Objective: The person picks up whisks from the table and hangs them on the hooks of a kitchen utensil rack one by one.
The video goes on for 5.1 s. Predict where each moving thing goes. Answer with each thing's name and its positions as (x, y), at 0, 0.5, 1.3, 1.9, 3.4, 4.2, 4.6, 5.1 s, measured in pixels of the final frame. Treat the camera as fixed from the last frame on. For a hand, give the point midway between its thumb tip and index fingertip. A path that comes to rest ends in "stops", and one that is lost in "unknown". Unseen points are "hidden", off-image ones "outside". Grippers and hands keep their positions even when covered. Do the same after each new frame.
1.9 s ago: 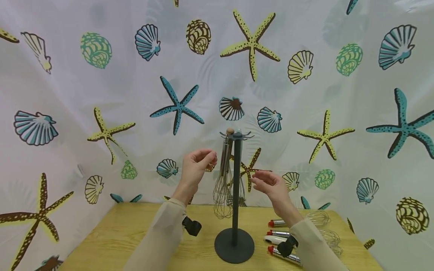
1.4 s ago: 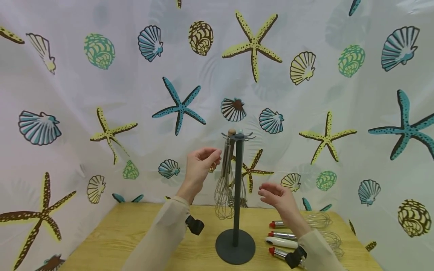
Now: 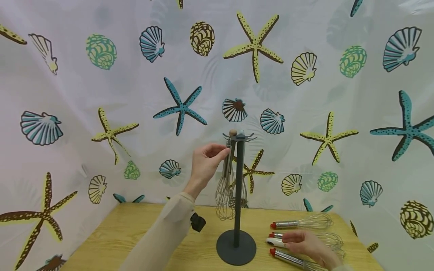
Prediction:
large steel whisk with red cap: (302, 263) (302, 263) (300, 262) (298, 257) (279, 235) (270, 217) (267, 201) (265, 183)
left hand: (217, 148) (214, 139) (217, 136) (217, 134) (224, 136) stops
right hand: (266, 229) (270, 241) (270, 245) (268, 241) (252, 209) (247, 193) (247, 181) (248, 164)

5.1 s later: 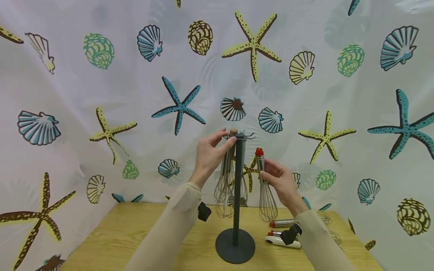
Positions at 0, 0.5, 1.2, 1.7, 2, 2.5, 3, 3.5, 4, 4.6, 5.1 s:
large steel whisk with red cap: (263, 181) (262, 170) (260, 167) (257, 166) (255, 166) (250, 168) stops
right hand: (246, 163) (246, 152) (244, 148) (240, 147) (239, 148) (235, 150) (236, 152) (239, 161) (245, 169) (254, 184) (260, 194)

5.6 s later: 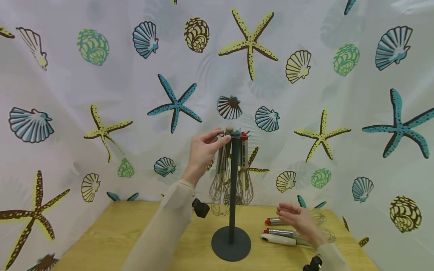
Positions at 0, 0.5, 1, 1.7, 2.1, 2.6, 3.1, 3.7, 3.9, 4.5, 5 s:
white-handled whisk: (294, 242) (294, 242) (294, 242) (294, 242) (294, 248) (293, 249) (291, 247) (290, 242) (289, 240) (283, 232) (282, 220)
right hand: (262, 200) (262, 205) (262, 211) (263, 219) (262, 227) (262, 235) (260, 230) (259, 223) (258, 220) (254, 212) (256, 200)

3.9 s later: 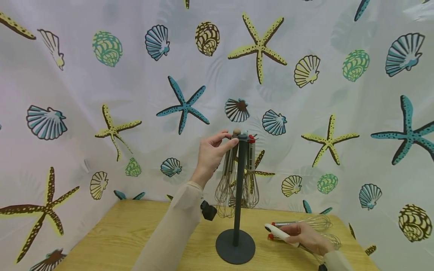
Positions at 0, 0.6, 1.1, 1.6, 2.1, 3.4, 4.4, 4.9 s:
white-handled whisk: (296, 244) (289, 236) (288, 223) (286, 216) (287, 212) (273, 196) (265, 182) (265, 178)
right hand: (263, 223) (259, 215) (261, 203) (262, 196) (263, 191) (257, 175) (250, 163) (250, 159)

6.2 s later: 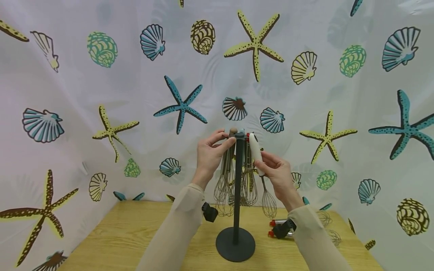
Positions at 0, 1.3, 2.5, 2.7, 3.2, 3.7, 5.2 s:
steel whisk with red cap: (288, 236) (288, 236) (288, 236) (288, 236) (288, 236) (288, 236) (304, 240)
right hand: (243, 155) (244, 159) (249, 174) (252, 178) (261, 188) (265, 201) (268, 221)

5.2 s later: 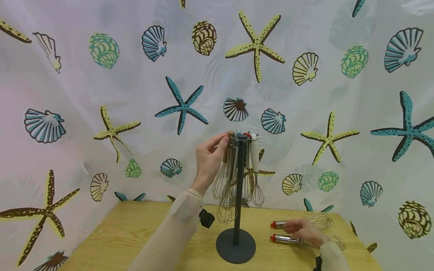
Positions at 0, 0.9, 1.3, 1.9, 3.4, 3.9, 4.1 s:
steel whisk with red cap: (305, 242) (307, 245) (305, 244) (299, 235) (293, 224) (285, 213) (283, 209)
right hand: (269, 221) (267, 230) (267, 231) (261, 221) (261, 201) (263, 190) (262, 186)

